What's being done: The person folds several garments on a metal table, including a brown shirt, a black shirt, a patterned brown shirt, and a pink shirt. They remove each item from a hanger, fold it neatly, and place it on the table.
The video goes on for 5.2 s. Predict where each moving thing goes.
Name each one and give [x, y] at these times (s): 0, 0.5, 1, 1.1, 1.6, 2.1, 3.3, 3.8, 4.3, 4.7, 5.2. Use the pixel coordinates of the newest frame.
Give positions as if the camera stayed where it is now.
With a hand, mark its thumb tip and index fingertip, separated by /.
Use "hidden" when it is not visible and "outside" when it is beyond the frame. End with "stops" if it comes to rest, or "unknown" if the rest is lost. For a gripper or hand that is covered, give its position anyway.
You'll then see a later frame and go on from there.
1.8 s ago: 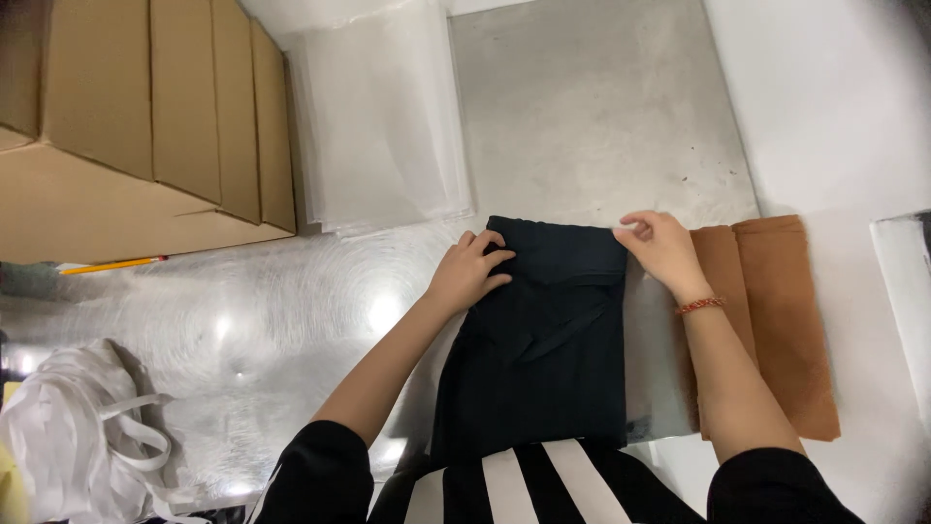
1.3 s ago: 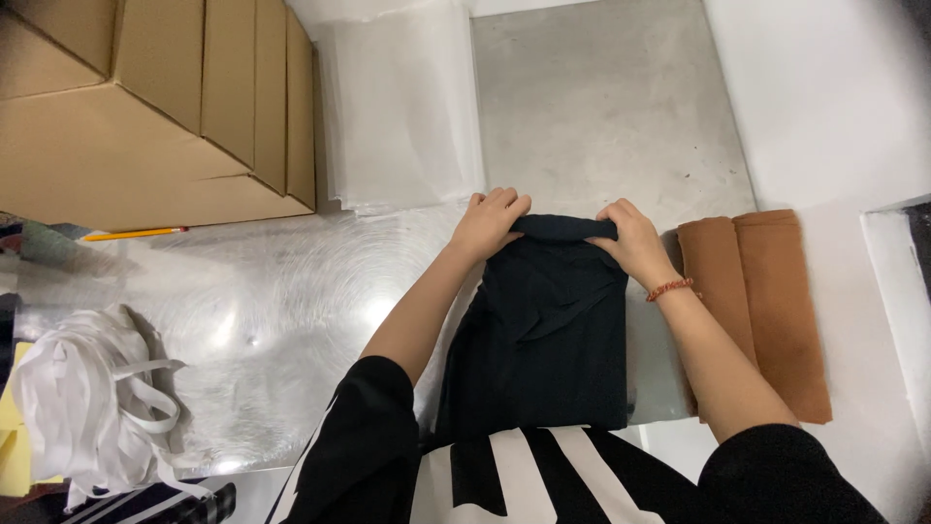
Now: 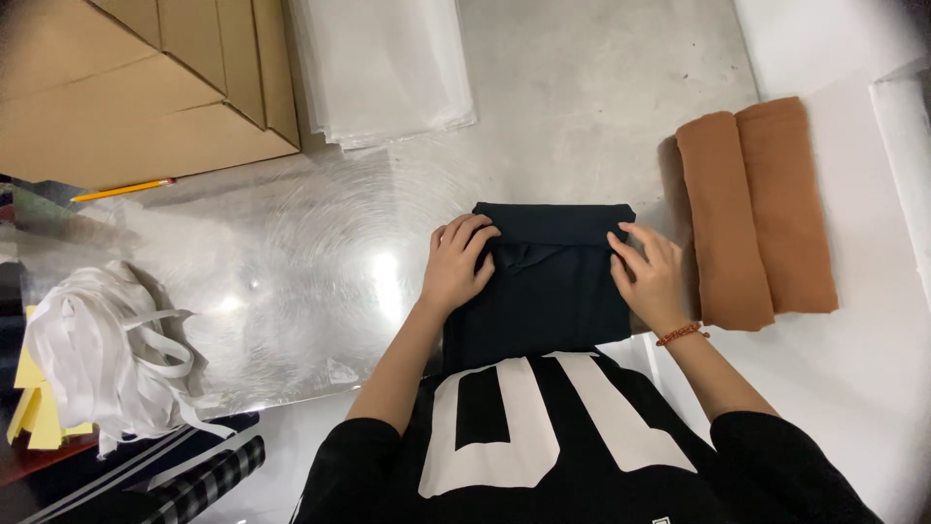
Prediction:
black shirt: [544, 284] [539, 292] [537, 280] [539, 280] [532, 279] [520, 288] [520, 275] [513, 267] [503, 266] [504, 276] [502, 239]
left hand: [489, 250]/[498, 230] [497, 235]/[476, 200] [472, 222]/[486, 198] [469, 232]/[485, 215] [471, 241]/[472, 228] [480, 269]/[473, 266] [455, 282]/[434, 281] [431, 286]/[428, 286] [437, 289]/[428, 295] [433, 288]/[427, 296] [417, 273]/[409, 267]
right hand: [617, 248]/[608, 237] [572, 248]/[580, 212] [592, 217]/[579, 193] [587, 234]/[580, 213] [550, 225]/[551, 190] [542, 248]/[548, 230] [518, 214]/[519, 194] [511, 219]/[514, 178] [505, 253]/[491, 222] [510, 253]/[514, 210] [489, 265]/[495, 211]

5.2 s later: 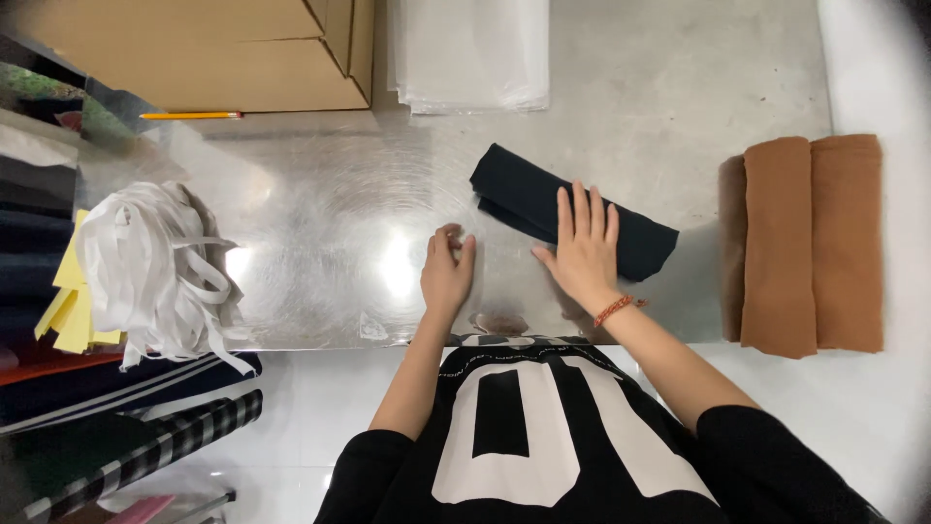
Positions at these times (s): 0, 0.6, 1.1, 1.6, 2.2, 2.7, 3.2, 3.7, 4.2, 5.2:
black shirt: [573, 213] [570, 240] [763, 233] [758, 238] [715, 189] hidden hidden hidden hidden hidden
left hand: [471, 238]/[462, 233] [551, 251]/[518, 217] [568, 262]/[573, 251] [559, 251]/[564, 245] [403, 265]/[411, 254] outside/[143, 512] outside outside outside outside
right hand: [541, 245]/[562, 190] [556, 269]/[587, 239] [726, 268]/[766, 235] [706, 201]/[756, 162] [520, 221]/[505, 208] [240, 400]/[216, 394] outside outside outside outside

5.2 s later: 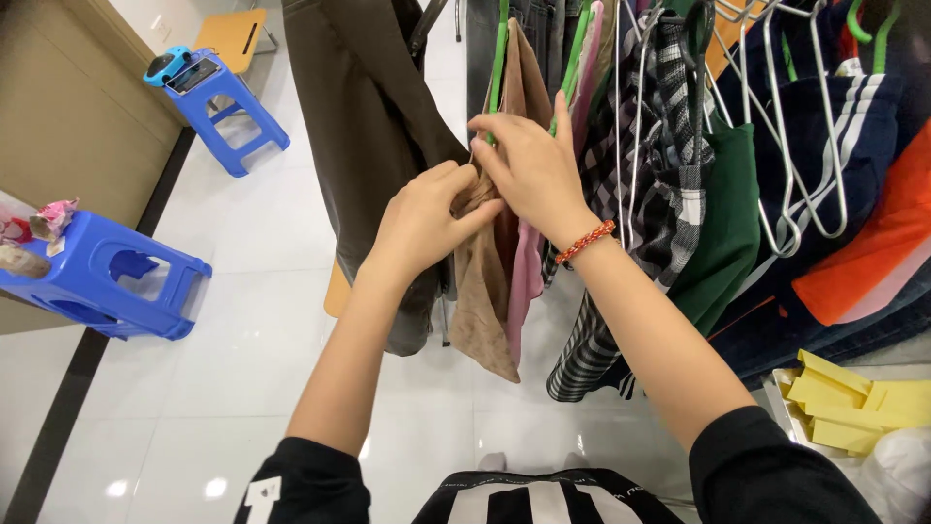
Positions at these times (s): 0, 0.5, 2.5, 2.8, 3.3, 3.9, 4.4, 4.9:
patterned light brown shirt: [487, 255] [495, 284] [523, 343] [517, 350] [548, 381] outside outside outside
green plastic hanger: [499, 58] [497, 106] hidden [520, 188] [543, 212] hidden hidden hidden
left hand: [497, 208]/[458, 211] [467, 251]/[461, 262] [519, 270]/[507, 278] [517, 297]/[509, 308] [559, 353]/[538, 373] outside outside outside

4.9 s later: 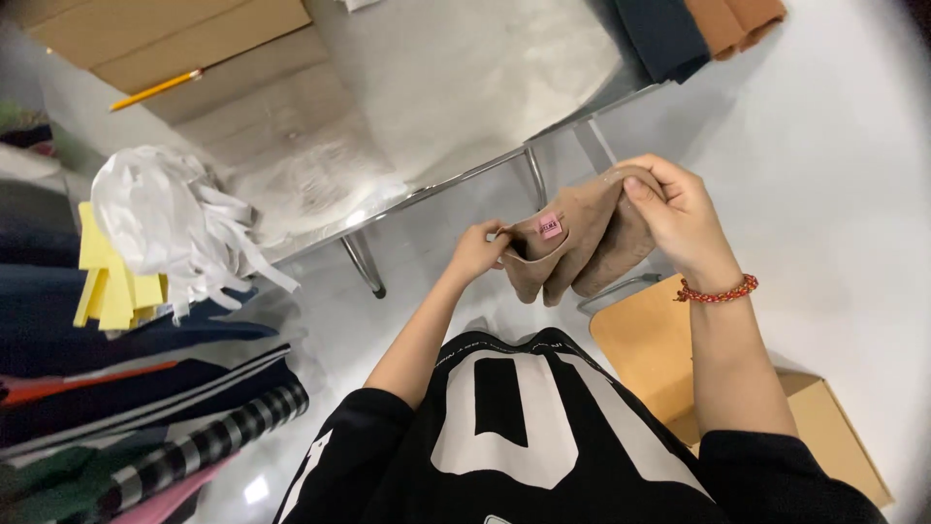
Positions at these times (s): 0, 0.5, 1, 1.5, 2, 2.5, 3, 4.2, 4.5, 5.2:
patterned light brown shirt: [579, 240] [578, 234] [541, 219] [467, 228] [470, 209] [471, 230] [486, 216] [607, 189] [631, 180] [606, 172]
left hand: [506, 235]/[511, 233] [466, 223]/[459, 225] [439, 181]/[435, 192] [465, 176]/[469, 176] [465, 171]/[469, 171] [486, 177]/[485, 171] [498, 162]/[508, 150] [472, 149]/[473, 150] [519, 149]/[507, 147] [485, 180]/[448, 179]
right hand: [628, 177]/[611, 171] [663, 174]/[656, 171] [660, 150]/[646, 161] [477, 191]/[495, 176] [472, 223]/[478, 180] [478, 221]/[486, 171] [505, 168]/[515, 159] [718, 140]/[738, 139] [820, 128]/[824, 125] [789, 104]/[787, 92]

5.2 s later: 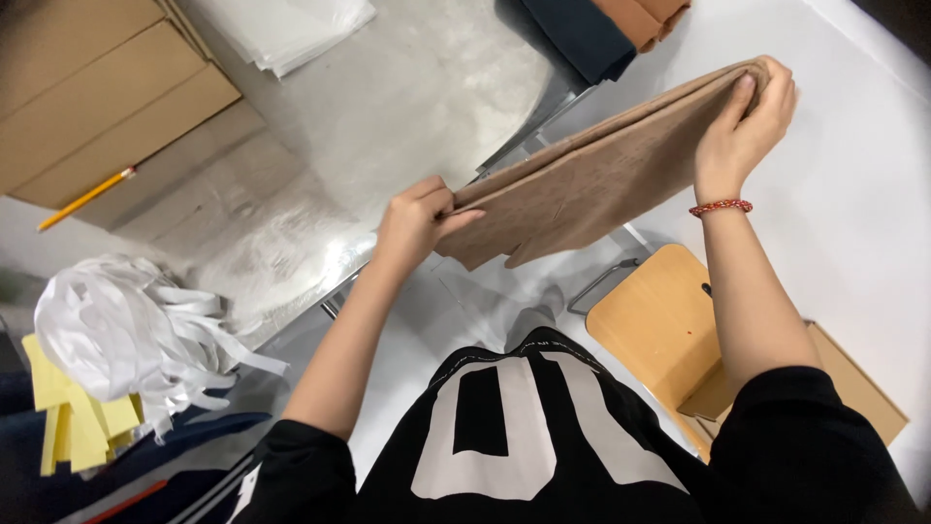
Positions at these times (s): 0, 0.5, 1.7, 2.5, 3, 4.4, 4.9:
patterned light brown shirt: [596, 178] [487, 156] [452, 66] [442, 34] [462, 56] [463, 84] [471, 98]
left hand: [477, 212]/[439, 220] [330, 227]/[287, 212] [315, 101]/[287, 105] [349, 47]/[322, 6] [445, 98]/[384, 61] [404, 44]/[397, 31] [418, 53]/[404, 59]
right hand: [753, 77]/[747, 67] outside outside [374, 64]/[374, 76] [434, 31]/[431, 31] outside [484, 25]/[487, 14]

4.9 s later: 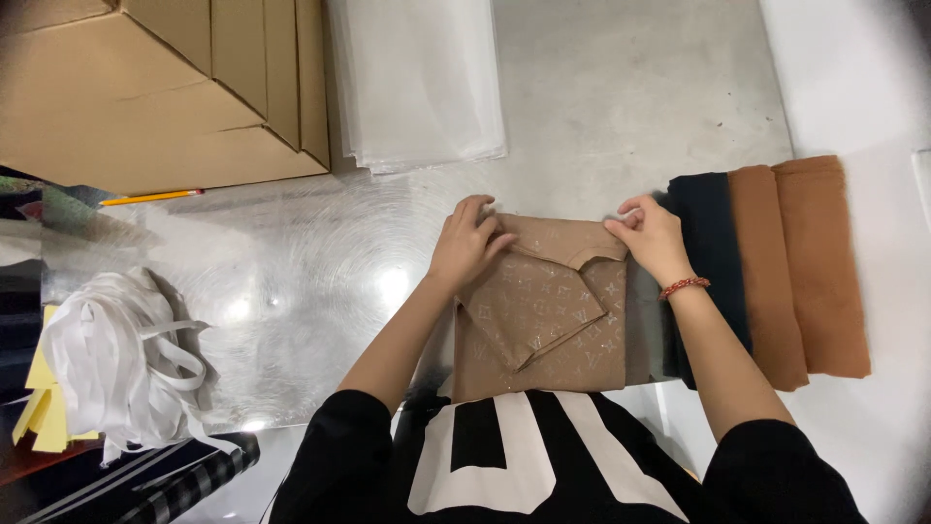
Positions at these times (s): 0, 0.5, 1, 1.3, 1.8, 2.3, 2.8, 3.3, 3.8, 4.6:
patterned light brown shirt: [541, 306] [544, 308] [541, 322] [540, 327] [540, 326] [538, 314] [535, 314] [532, 338] [536, 336] [525, 326]
left hand: [511, 238]/[497, 228] [514, 244]/[506, 216] [501, 253]/[503, 249] [494, 280]/[492, 276] [483, 274]/[484, 250] [471, 248]/[472, 243] [473, 266]/[471, 230] [473, 301]/[477, 294] [468, 308]/[467, 274] [456, 279]/[460, 266]
right hand: [608, 228]/[620, 216] [604, 235]/[612, 213] [595, 257]/[585, 247] [586, 280]/[585, 261] [590, 275]/[587, 248] [598, 250]/[581, 236] [565, 261]/[561, 232] [576, 296]/[567, 279] [552, 312]/[547, 283] [530, 279]/[540, 265]

